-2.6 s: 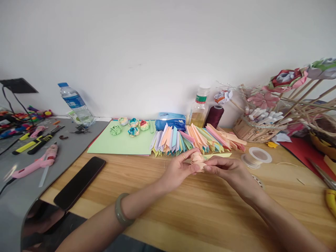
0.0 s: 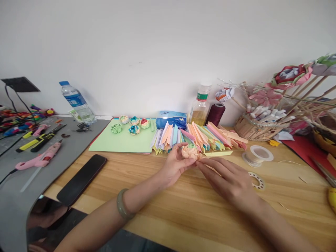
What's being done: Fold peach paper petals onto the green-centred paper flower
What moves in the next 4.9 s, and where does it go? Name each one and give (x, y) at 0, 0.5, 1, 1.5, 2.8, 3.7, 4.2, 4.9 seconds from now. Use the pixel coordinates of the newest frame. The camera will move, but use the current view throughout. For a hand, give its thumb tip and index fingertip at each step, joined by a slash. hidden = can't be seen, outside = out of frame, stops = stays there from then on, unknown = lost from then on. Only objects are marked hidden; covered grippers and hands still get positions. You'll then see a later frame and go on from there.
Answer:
peach paper flower with green centre: (191, 153) (195, 157) (195, 157) (195, 159) (195, 159) (195, 160) (195, 161) (197, 168)
left hand: (197, 159)/(189, 145) (200, 166)/(200, 149) (201, 165)/(198, 146) (201, 166)/(199, 150) (196, 159)/(195, 152) (205, 172)/(198, 152) (204, 172)/(198, 154) (205, 174)/(199, 160)
right hand: (207, 171)/(197, 166) (200, 163)/(201, 170) (202, 164)/(204, 169) (203, 164)/(206, 164) (207, 159)/(206, 160) (209, 165)/(205, 163) (208, 163)/(204, 157) (207, 164)/(205, 165)

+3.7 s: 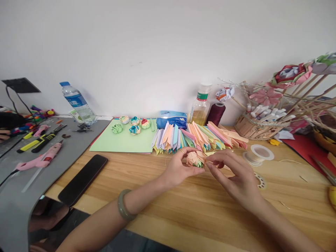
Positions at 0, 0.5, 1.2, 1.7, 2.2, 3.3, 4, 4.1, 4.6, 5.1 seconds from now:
peach paper flower with green centre: (196, 160) (196, 161) (199, 167) (198, 166) (196, 161) (195, 164) (200, 159) stops
left hand: (206, 171)/(199, 151) (206, 172)/(199, 153) (206, 174)/(200, 159) (204, 168)/(200, 159) (203, 168)/(198, 155) (207, 173)/(199, 156) (198, 158)/(201, 148) (198, 159)/(201, 147) (200, 163)/(206, 155) (202, 166)/(208, 160)
right hand: (210, 165)/(207, 163) (209, 163)/(205, 157) (208, 164)/(206, 165) (210, 157)/(211, 164) (213, 159)/(211, 159) (207, 168)/(202, 164) (212, 162)/(210, 163) (213, 161)/(211, 163) (210, 160)/(208, 165) (209, 162)/(207, 167)

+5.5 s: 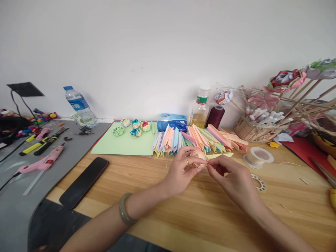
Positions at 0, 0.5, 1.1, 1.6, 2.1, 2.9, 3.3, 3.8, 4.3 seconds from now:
left hand: (202, 169)/(208, 165) (201, 169)/(206, 164) (202, 170)/(206, 164) (203, 170)/(207, 165) (202, 169)/(208, 167) (201, 168)/(204, 154) (202, 170)/(208, 156) (202, 170)/(208, 155) (199, 166)/(204, 150)
right hand: (209, 166)/(207, 168) (209, 164)/(207, 167) (206, 165)/(206, 168) (205, 165)/(206, 170) (205, 167)/(205, 172) (205, 168)/(203, 171) (202, 170)/(206, 173) (202, 170)/(206, 172) (204, 167)/(203, 172)

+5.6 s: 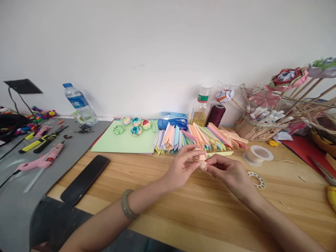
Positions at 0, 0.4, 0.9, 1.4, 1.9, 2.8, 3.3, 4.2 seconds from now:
left hand: (201, 163)/(207, 153) (201, 163)/(205, 151) (199, 157)/(199, 152) (200, 159)/(196, 148) (198, 157)/(199, 151) (200, 164)/(202, 148) (195, 155)/(201, 151) (192, 152)/(203, 151)
right hand: (202, 166)/(204, 169) (201, 165)/(206, 170) (210, 169)/(202, 167) (206, 160)/(209, 171) (210, 161)/(217, 165) (214, 162)/(210, 158) (214, 161)/(211, 161) (211, 165)/(207, 161)

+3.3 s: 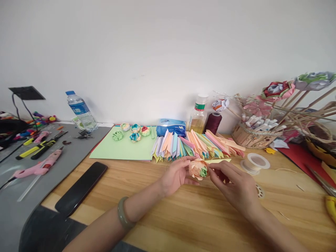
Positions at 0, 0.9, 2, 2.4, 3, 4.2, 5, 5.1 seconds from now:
left hand: (192, 163)/(198, 159) (189, 159)/(199, 159) (195, 166)/(200, 160) (198, 170)/(198, 155) (195, 166)/(196, 154) (201, 175)/(198, 160) stops
right hand: (211, 169)/(207, 169) (208, 173)/(204, 168) (214, 171)/(208, 168) (210, 173)/(204, 166) (209, 174)/(202, 166) (204, 169)/(203, 173) (207, 173)/(203, 174) (207, 173)/(203, 175)

